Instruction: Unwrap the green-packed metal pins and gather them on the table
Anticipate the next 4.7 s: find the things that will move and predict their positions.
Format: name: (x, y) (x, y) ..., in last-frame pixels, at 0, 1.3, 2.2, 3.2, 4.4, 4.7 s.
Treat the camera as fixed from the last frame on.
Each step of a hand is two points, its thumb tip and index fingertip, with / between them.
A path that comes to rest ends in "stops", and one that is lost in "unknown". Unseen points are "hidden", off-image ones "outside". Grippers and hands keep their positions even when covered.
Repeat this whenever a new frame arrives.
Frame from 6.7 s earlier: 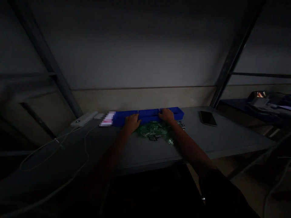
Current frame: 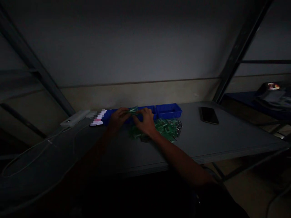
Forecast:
left hand: (132, 113)/(130, 111) (132, 112)/(132, 114) (134, 117)/(135, 115) (132, 112)/(132, 114) stops
right hand: (134, 116)/(136, 114) (139, 114)/(142, 115) (140, 110)/(141, 117) (143, 113)/(142, 110) (139, 113)/(140, 106) (137, 115)/(136, 113)

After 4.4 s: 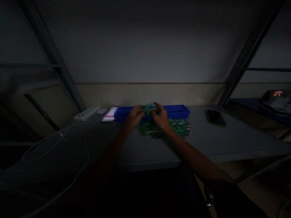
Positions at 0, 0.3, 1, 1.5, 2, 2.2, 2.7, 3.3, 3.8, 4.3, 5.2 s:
small green pin packet: (148, 109) (147, 110) (147, 112) (150, 110) (147, 110) (145, 110) (147, 111) (143, 110) (145, 110) (149, 106) (141, 109)
left hand: (145, 112)/(144, 107) (143, 111)/(143, 108) (140, 114)/(143, 112) (141, 116)/(147, 116) (143, 107)/(145, 108) (144, 110)/(142, 107) (145, 114)/(148, 112) (138, 103)/(142, 110) (142, 108)/(142, 106) (145, 113)/(145, 111) (135, 104)/(140, 111)
right hand: (151, 110)/(152, 103) (149, 112)/(148, 110) (151, 113)/(151, 110) (151, 111)/(154, 107) (153, 115)/(147, 113) (151, 114)/(146, 113) (152, 105)/(151, 113) (152, 113)/(149, 112) (146, 112)/(147, 115) (152, 107)/(155, 113) (147, 113)/(145, 111)

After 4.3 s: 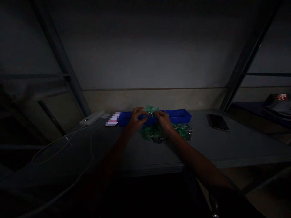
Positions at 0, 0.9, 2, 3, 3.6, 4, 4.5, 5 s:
small green pin packet: (151, 111) (143, 114) (145, 115) (144, 115) (151, 114) (149, 121) (151, 120) (156, 118)
left hand: (147, 118)/(147, 116) (138, 110)/(142, 115) (144, 116)/(143, 113) (145, 114)/(146, 115) (152, 119)/(152, 117) (147, 115)/(148, 116) (149, 117)/(149, 118) (150, 116)/(152, 122)
right hand: (154, 112)/(157, 117) (149, 118)/(147, 116) (145, 120)/(144, 124) (151, 121)/(148, 117) (154, 113)/(153, 115) (152, 121)/(155, 115) (156, 123)/(152, 117) (161, 111)/(159, 110)

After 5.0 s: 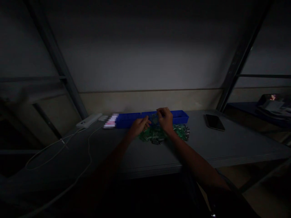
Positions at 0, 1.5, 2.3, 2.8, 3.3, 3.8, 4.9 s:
small green pin packet: (154, 119) (144, 117) hidden hidden hidden hidden hidden
small green pin packet: hidden hidden hidden hidden hidden (146, 129) (147, 121)
left hand: (148, 117)/(150, 124) (142, 111)/(146, 120) (136, 120)/(135, 117) (139, 123)/(141, 120) (142, 121)/(143, 118) (144, 131)/(144, 128) (146, 116)/(148, 120)
right hand: (159, 112)/(157, 111) (150, 118)/(147, 117) (146, 125)/(146, 122) (144, 134)/(145, 126) (145, 132)/(147, 126) (146, 131)/(147, 128) (150, 124)/(146, 121)

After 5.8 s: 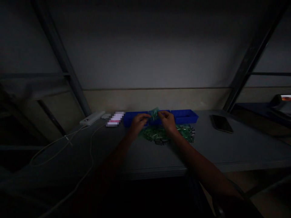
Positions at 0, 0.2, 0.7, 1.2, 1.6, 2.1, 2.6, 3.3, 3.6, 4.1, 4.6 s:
small green pin packet: (154, 114) (150, 114) (147, 114) (151, 116) (152, 116) (152, 117) (152, 117) (150, 114) (152, 119) (153, 117) (149, 121)
left hand: (147, 119)/(151, 117) (146, 112)/(151, 119) (149, 117)/(149, 116) (147, 118)/(148, 111) (149, 115)/(148, 115) (148, 117)/(149, 116) (147, 114)/(149, 119) (148, 117)/(148, 115) (147, 120)/(148, 118) (147, 114)/(148, 118) (148, 119)/(147, 117)
right hand: (158, 112)/(157, 115) (156, 114)/(154, 115) (154, 116)/(153, 120) (155, 115)/(157, 118) (155, 115)/(157, 117) (155, 115)/(157, 114) (155, 116)/(156, 116) (155, 113)/(155, 119) (155, 113)/(155, 120) (158, 115)/(160, 116) (153, 124)/(150, 122)

